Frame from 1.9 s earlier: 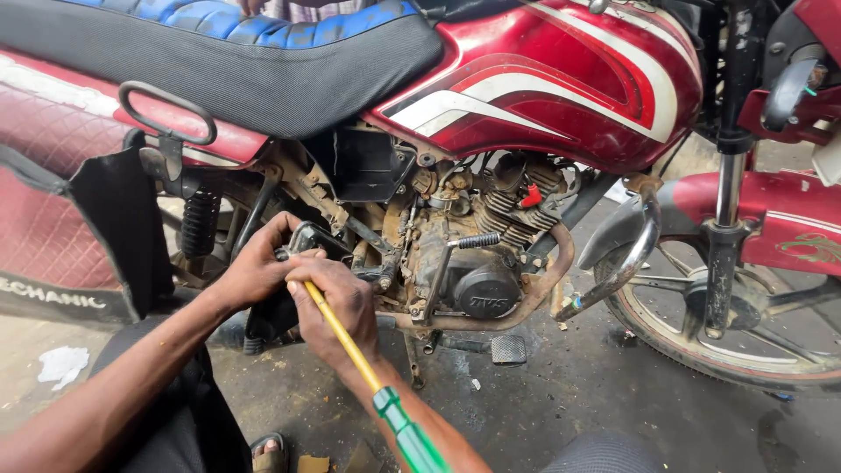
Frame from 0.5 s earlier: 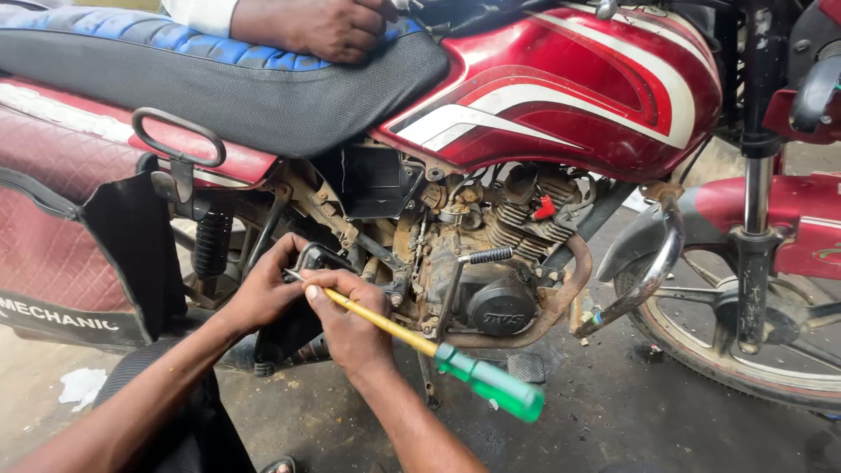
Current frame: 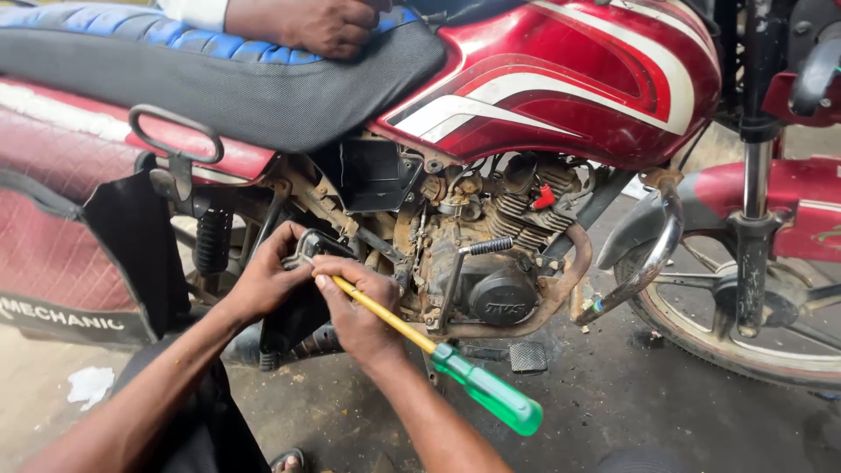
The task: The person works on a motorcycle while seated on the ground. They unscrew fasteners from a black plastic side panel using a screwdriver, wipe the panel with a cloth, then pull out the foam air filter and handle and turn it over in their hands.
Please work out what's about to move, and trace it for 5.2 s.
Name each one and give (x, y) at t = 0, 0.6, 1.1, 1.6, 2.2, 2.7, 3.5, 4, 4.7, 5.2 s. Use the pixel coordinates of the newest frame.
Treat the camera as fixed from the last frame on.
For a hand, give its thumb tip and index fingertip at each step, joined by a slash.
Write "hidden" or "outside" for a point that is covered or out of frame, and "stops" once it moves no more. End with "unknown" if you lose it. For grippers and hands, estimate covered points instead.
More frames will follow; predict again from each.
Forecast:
green-handled screwdriver with yellow shaft: (414, 336) (415, 315) (400, 323) (324, 335) (465, 296) (404, 324) (420, 342) (364, 389) (347, 406) (335, 391)
black plastic side panel: (300, 297) (299, 291) (294, 290) (307, 285) (326, 276) (332, 298) (326, 273) (319, 279) (334, 272) (331, 271)
left hand: (321, 261)/(311, 245) (318, 262)/(311, 240) (319, 255)/(309, 239) (312, 246)/(310, 236) (275, 206)/(297, 230) (311, 237)/(327, 251) (312, 239)/(322, 249) (312, 243)/(316, 256) (310, 241)/(319, 260) (304, 249)/(306, 259)
right hand: (317, 272)/(315, 263) (314, 270)/(309, 260) (307, 274)/(302, 267) (375, 250)/(360, 241) (376, 215)/(370, 229) (319, 270)/(328, 268) (317, 282)/(318, 285) (309, 294)/(310, 290) (291, 303)/(297, 304) (290, 291)/(303, 303)

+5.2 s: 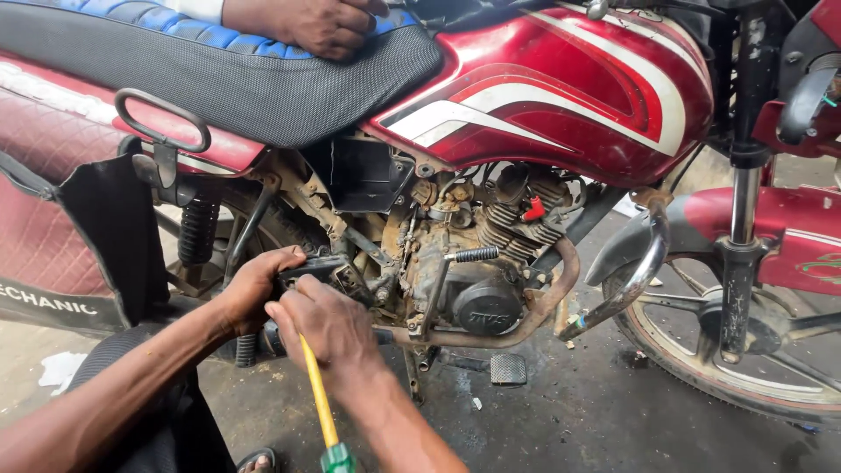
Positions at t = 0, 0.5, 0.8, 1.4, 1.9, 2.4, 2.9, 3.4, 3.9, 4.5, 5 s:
green-handled screwdriver with yellow shaft: (322, 401) (414, 355) (343, 398) (458, 278) (436, 279) (439, 255) (433, 259) stops
black plastic side panel: (326, 279) (330, 264) (326, 273) (257, 201) (305, 288) (308, 299) (313, 317) (308, 311) (312, 306) (313, 303) (312, 296)
left hand: (300, 256)/(301, 266) (292, 245)/(292, 260) (302, 251)/(312, 260) (174, 180)/(189, 205) (262, 224)/(276, 237) (283, 247)/(297, 259) (307, 261)/(327, 274) (307, 256)/(322, 268) (306, 251)/(324, 262) (301, 246)/(321, 259) (294, 243)/(315, 253)
right hand: (281, 299)/(294, 311) (301, 280)/(296, 312) (287, 295)/(302, 303) (417, 268)/(408, 283) (422, 256)/(403, 276) (353, 246)/(356, 251) (361, 254)/(367, 260) (351, 251)/(358, 256) (355, 250)/(359, 256) (361, 251)/(364, 257) (367, 248)/(370, 253)

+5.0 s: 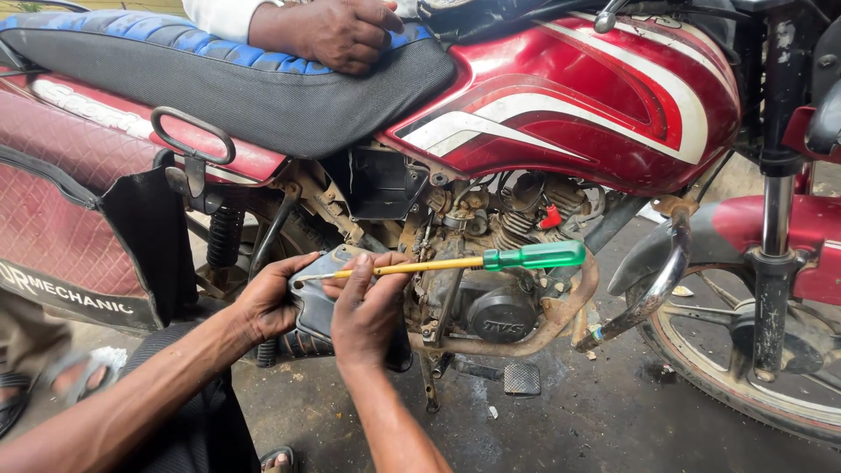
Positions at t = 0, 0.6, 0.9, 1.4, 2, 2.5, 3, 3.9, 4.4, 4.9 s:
green-handled screwdriver with yellow shaft: (440, 265) (445, 266) (441, 270) (431, 265) (456, 254) (296, 272) (276, 257) (270, 329) (279, 334) (293, 326)
black plastic side panel: (326, 302) (324, 297) (323, 298) (325, 299) (327, 296) (316, 367) (314, 369) (310, 372) stops
yellow and black foam air filter: hidden hidden hidden hidden hidden hidden hidden (529, 264) (463, 273) (438, 310)
left hand: (310, 250)/(330, 260) (304, 250)/(326, 262) (303, 251)/(324, 263) (301, 252)/(319, 264) (302, 248)/(323, 253) (288, 302)/(315, 297) (272, 303)/(285, 318) (301, 312)/(303, 347) (310, 312)/(310, 345) (310, 280)/(312, 320)
right hand: (378, 256)/(381, 261) (366, 256)/(371, 262) (361, 255)/(367, 264) (362, 257)/(364, 262) (379, 247)/(380, 253) (296, 295)/(307, 286) unknown

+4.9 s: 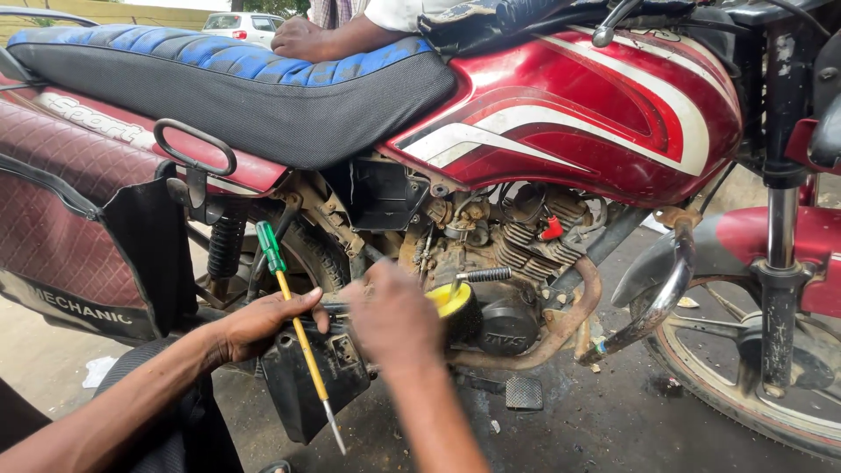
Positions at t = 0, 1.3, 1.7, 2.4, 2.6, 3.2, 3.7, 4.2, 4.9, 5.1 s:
green-handled screwdriver with yellow shaft: (301, 335) (443, 205) (467, 232) (412, 234) (404, 244) (402, 274) (414, 275) (363, 306) (337, 328) (443, 270)
black plastic side panel: (313, 377) (325, 336) (344, 334) (328, 365) (325, 369) (326, 367) (326, 362) (337, 369) (332, 367) (329, 354)
left hand: (319, 291)/(320, 330) (287, 283)/(304, 291) (313, 320)/(333, 310) (300, 290)/(334, 318) (298, 290)/(330, 318) (307, 291)/(329, 322) (306, 289)/(326, 318) (306, 299)/(326, 323) (310, 302)/(328, 322) (310, 298)/(331, 318)
right hand: (358, 295)/(382, 282) (396, 247)/(394, 247) (395, 258)/(431, 221) (342, 283)/(363, 269) (341, 284)/(360, 275) (338, 284)/(362, 283) (335, 286)/(354, 287) (313, 305)/(325, 305) (315, 305)/(317, 310) (362, 280)/(370, 284)

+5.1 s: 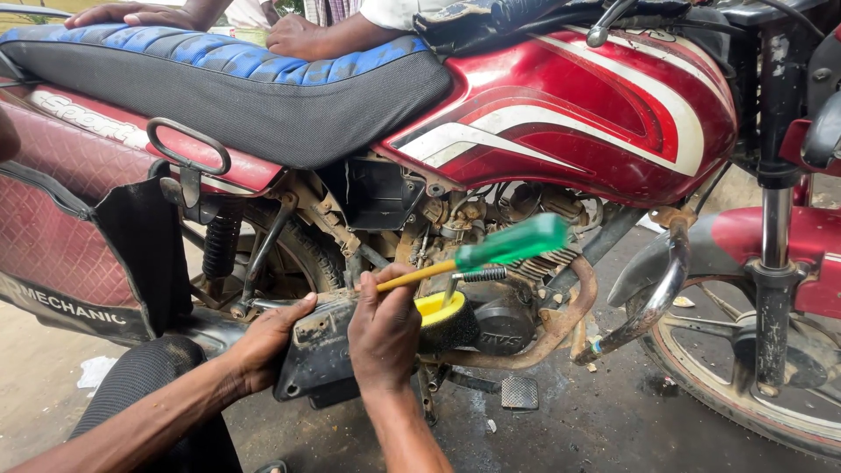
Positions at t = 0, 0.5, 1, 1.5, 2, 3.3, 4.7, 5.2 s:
green-handled screwdriver with yellow shaft: (444, 267) (399, 279) (398, 255) (422, 268) (416, 268) (423, 282) (442, 266) (449, 269)
black plastic side panel: (328, 351) (337, 364) (331, 367) (333, 367) (332, 367) (327, 371) (328, 377) (328, 378)
left hand: (309, 295)/(330, 315) (318, 305)/(338, 322) (313, 305)/(334, 315) (318, 307)/(332, 319) (315, 309)/(332, 320) (316, 312)/(327, 327) stops
right hand: (362, 277)/(370, 281) (317, 306)/(341, 286) (319, 301)/(325, 301) (323, 304)/(331, 305) (321, 305)/(330, 306) (321, 308)/(327, 313) (339, 300)/(349, 302) (342, 300)/(351, 303)

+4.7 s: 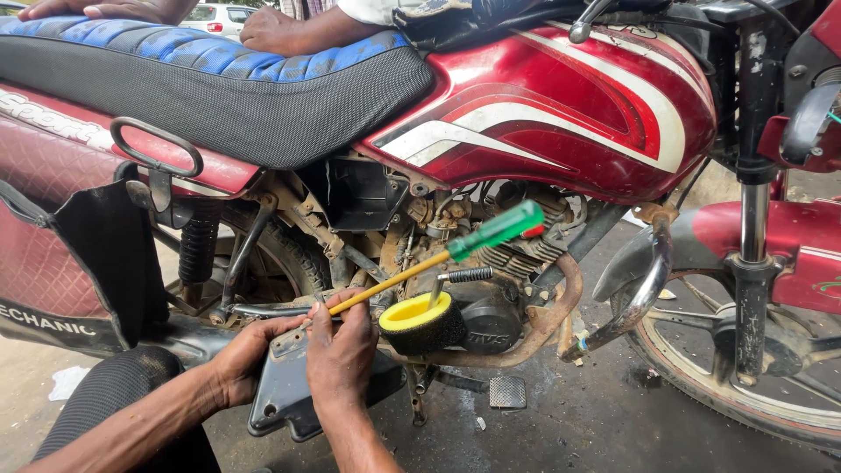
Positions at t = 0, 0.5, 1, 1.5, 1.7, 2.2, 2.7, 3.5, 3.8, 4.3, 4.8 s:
green-handled screwdriver with yellow shaft: (424, 265) (431, 268) (415, 263) (427, 277) (436, 281) (431, 282) (439, 277) (393, 265) (388, 275) (402, 276) (404, 275)
black plastic side panel: (310, 381) (310, 382) (309, 388) (308, 384) (309, 382) (308, 384) (309, 382) (312, 381) (313, 374) (314, 352) (320, 342)
right hand: (318, 302)/(329, 304) (323, 303)/(332, 305) (311, 308)/(321, 311) (321, 304)/(332, 306) (327, 303)/(337, 305) (326, 305)/(335, 308) (327, 301)/(333, 304) (301, 314)/(305, 317) (299, 316)/(308, 321) (296, 314)/(307, 319) (303, 311)/(313, 318)

